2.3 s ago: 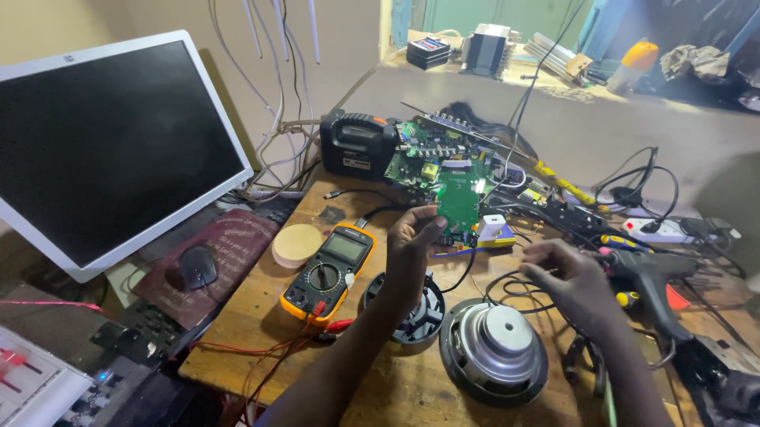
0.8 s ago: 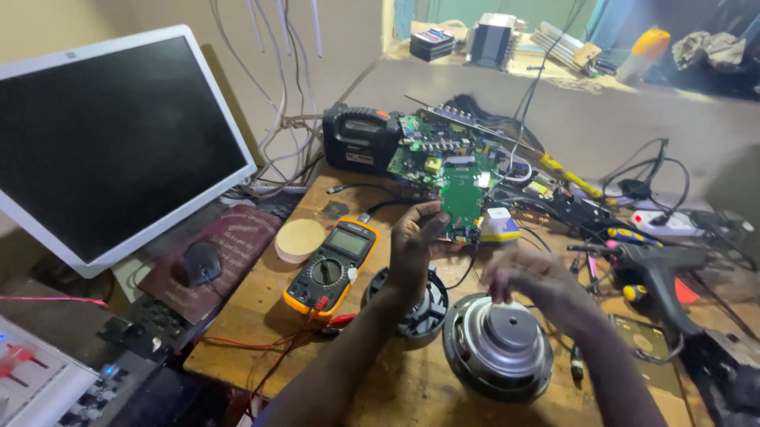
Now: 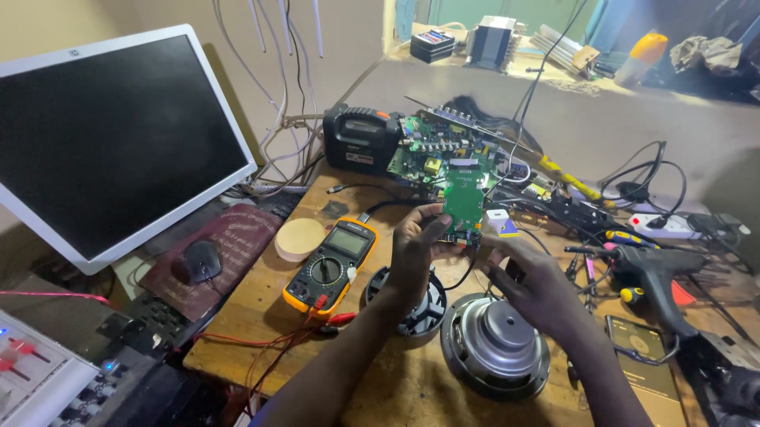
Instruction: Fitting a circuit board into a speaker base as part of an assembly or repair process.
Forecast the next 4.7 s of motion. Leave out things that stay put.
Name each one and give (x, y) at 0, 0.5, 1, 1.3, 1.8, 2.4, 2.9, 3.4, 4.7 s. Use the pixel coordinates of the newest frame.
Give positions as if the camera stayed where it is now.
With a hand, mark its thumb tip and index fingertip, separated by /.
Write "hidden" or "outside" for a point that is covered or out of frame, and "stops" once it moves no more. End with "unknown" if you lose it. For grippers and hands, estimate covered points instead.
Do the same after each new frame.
right hand: (489, 267)/(479, 236) (609, 234)/(605, 237) (531, 236)/(522, 234) (480, 265)/(480, 267) (577, 236)/(566, 229) (574, 248)/(562, 259) (566, 251)/(559, 258) (581, 263)/(575, 265) (565, 244)/(554, 254)

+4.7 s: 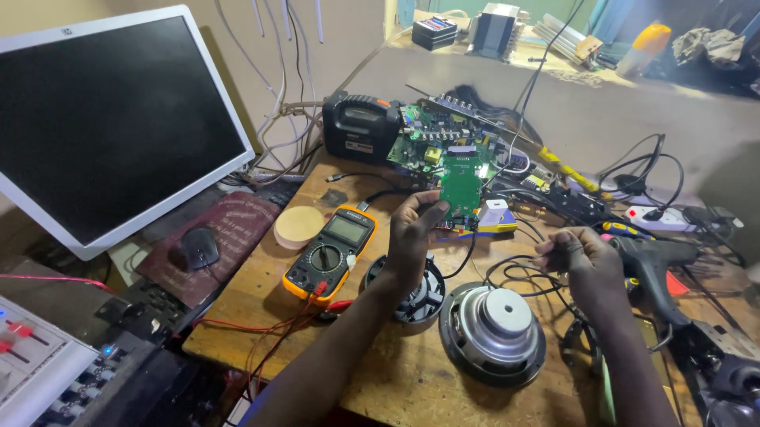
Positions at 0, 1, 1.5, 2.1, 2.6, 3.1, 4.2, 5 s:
small green circuit board: (461, 187) (466, 190) (466, 189) (467, 190) (474, 196) (476, 196) (499, 227) (446, 319)
round black speaker base: (406, 293) (406, 293) (406, 293) (406, 293) (406, 293) (406, 293) (406, 293) (406, 234)
black speaker cable: (464, 262) (468, 263) (469, 262) (470, 264) (475, 266) (475, 267) (467, 290) hidden
left hand: (446, 203)/(444, 196) (451, 206)/(447, 198) (451, 206)/(448, 197) (457, 205)/(450, 197) (466, 209)/(457, 201) (465, 211)/(456, 204) (452, 223)/(448, 213) (413, 208)/(418, 200)
right hand: (565, 234)/(553, 243) (551, 245)/(562, 266) (544, 247)/(571, 210) (504, 247)/(509, 267) (490, 250)/(492, 255) (490, 255)/(489, 260) (508, 261)/(505, 202) (475, 331)/(435, 290)

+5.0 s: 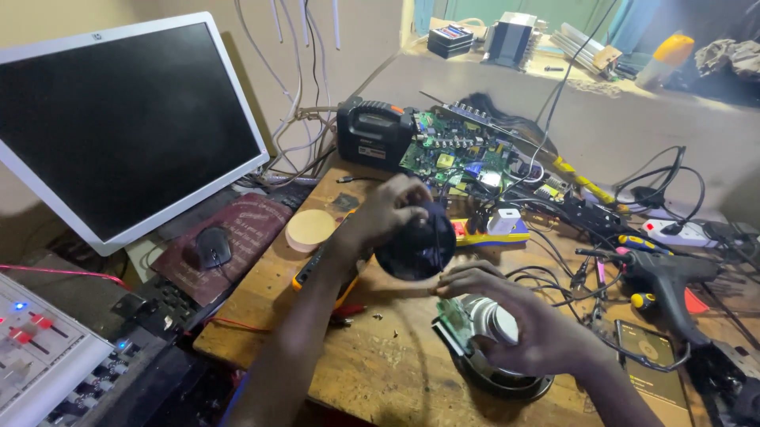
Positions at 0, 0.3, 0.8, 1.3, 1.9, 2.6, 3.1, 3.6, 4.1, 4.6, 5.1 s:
small green circuit board: (454, 326) (452, 296) (437, 295) (437, 295) (445, 291) (460, 253) (470, 244) (477, 231) (482, 218) (490, 208) (483, 206)
round black speaker base: (416, 240) (432, 197) (452, 181) (469, 176) (464, 175) (470, 176) (467, 174) (460, 156) (459, 139) (464, 128) (471, 129)
black speaker cable: hidden hidden (447, 239) (550, 126) (579, 113) (630, 54) (638, 37) (594, 71) (579, 55) (579, 25) (591, 31)
left hand: (423, 214)/(428, 206) (445, 168)/(445, 159) (463, 156)/(468, 145) (476, 145)/(493, 128) (483, 141)/(496, 123) (492, 136)/(497, 122) (486, 138)/(495, 121) (469, 116)/(475, 97) (458, 100)/(459, 82) (456, 83)/(453, 65) (464, 87)/(461, 70)
right hand: (482, 339)/(443, 296) (461, 309)/(440, 282) (479, 286)/(476, 259) (527, 139)/(512, 135) (516, 109)/(508, 125) (559, 49)/(554, 58) (567, 32)/(562, 42) (508, 131)/(489, 121) (492, 197)/(505, 164) (494, 184)/(501, 177) (489, 189)/(495, 174)

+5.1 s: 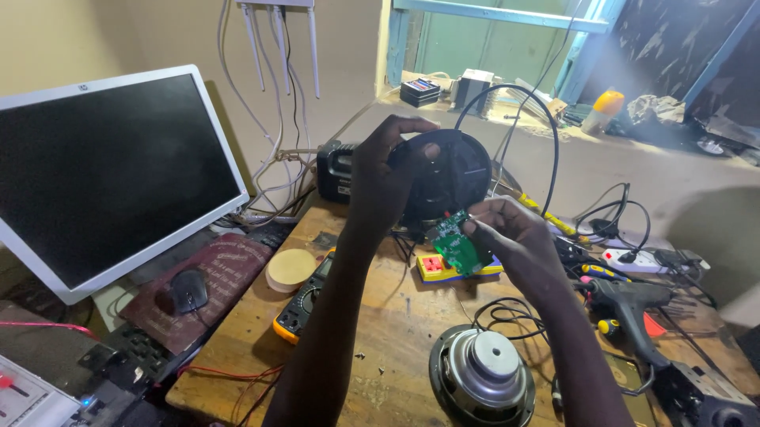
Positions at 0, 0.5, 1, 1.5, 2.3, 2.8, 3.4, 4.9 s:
small green circuit board: (458, 244) (456, 246) (454, 246) (451, 274) (471, 318) (473, 287) (457, 264) (460, 284)
round black speaker base: (442, 181) (441, 178) (444, 180) (458, 208) (474, 255) (474, 234) (474, 221) (479, 230)
black speaker cable: (537, 98) (535, 95) (539, 101) (566, 147) (585, 199) (580, 186) (578, 196) (585, 204)
left hand: (435, 141)/(432, 127) (434, 139)/(432, 125) (434, 140)/(433, 127) (462, 171)/(463, 152) (483, 221)/(489, 201) (479, 205)/(485, 187) (471, 211)/(475, 203) (484, 224)/(489, 218)
right hand: (463, 229)/(467, 215) (464, 226)/(464, 211) (469, 225)/(466, 215) (518, 191)/(515, 181) (512, 190)/(503, 191) (505, 206)/(498, 191) (476, 269)/(470, 235) (479, 262)/(484, 261)

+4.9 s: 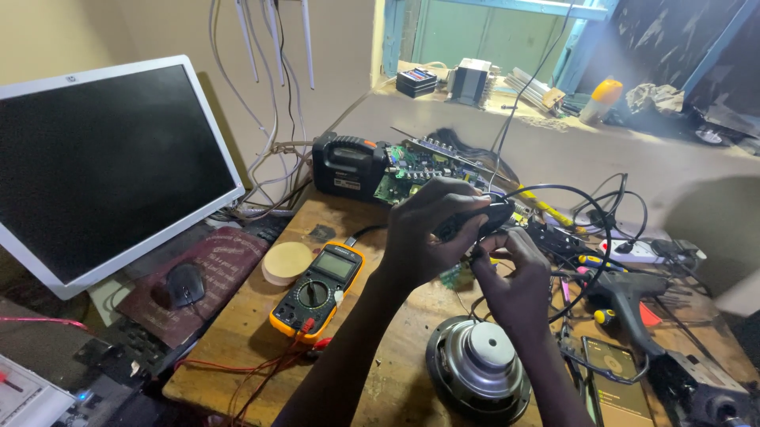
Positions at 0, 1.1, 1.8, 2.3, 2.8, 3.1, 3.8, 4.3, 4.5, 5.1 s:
small green circuit board: (457, 275) (468, 290) (464, 274) (469, 268) (472, 284) (481, 293) (493, 280) (469, 224) (462, 219) (464, 220)
round black speaker base: (475, 221) (478, 224) (483, 230) (479, 214) (479, 233) (478, 240) (484, 258) (459, 225) (449, 225) (450, 225)
black speaker cable: (582, 195) (586, 207) (595, 219) (595, 204) (601, 205) (610, 194) (640, 184) (556, 136) (544, 137) (532, 148)
left hand: (481, 215)/(486, 208) (476, 219)/(481, 212) (481, 221)/(490, 215) (483, 199)/(495, 201) (488, 206)/(497, 202) (490, 218)/(501, 209) (496, 239)/(505, 228) (448, 203)/(458, 180) (436, 198)/(451, 174) (424, 204)/(444, 177)
right hand: (476, 254)/(481, 253) (482, 242)/(483, 246) (510, 217)/(521, 206) (523, 190)/(513, 189) (530, 193)/(520, 195) (531, 186)/(518, 192) (570, 169)/(554, 168) (468, 248)/(491, 199) (452, 245)/(477, 196) (454, 243)/(472, 195)

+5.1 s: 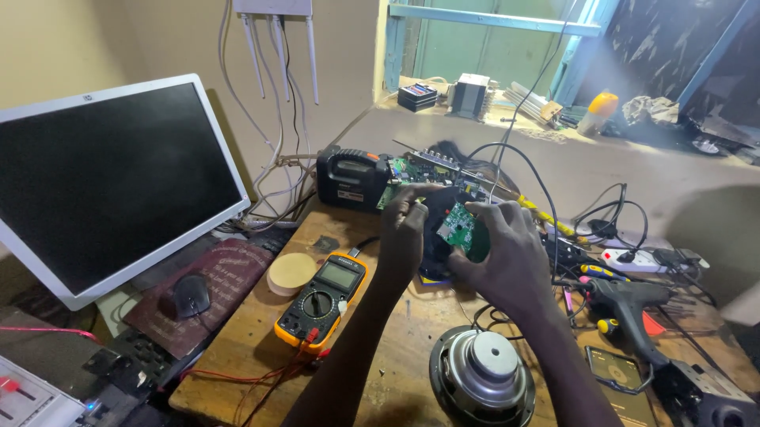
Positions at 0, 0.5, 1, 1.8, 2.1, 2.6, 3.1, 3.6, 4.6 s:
small green circuit board: (463, 230) (455, 228) (459, 224) (458, 220) (453, 243) (461, 254) (471, 228) (474, 234) (478, 239)
round black speaker base: (449, 235) (451, 231) (450, 229) (449, 225) (461, 234) (476, 250) (489, 243) (495, 251) (496, 258)
black speaker cable: (527, 160) (520, 153) (518, 147) (517, 147) (532, 164) (577, 181) (592, 180) (584, 177) (586, 177)
left hand: (423, 214)/(443, 188) (429, 215)/(441, 184) (443, 223)/(447, 185) (451, 218)/(443, 187) (440, 214)/(436, 188) (451, 223)/(454, 197) (496, 253)/(456, 209) (503, 251)/(455, 215) (511, 255)/(458, 228)
right hand: (453, 253)/(470, 205) (445, 247)/(467, 203) (448, 240)/(474, 195) (451, 236)/(472, 194) (480, 214)/(499, 188) (503, 199)/(492, 200) (509, 186)/(498, 193) (513, 196)/(509, 202) (513, 197)/(506, 208)

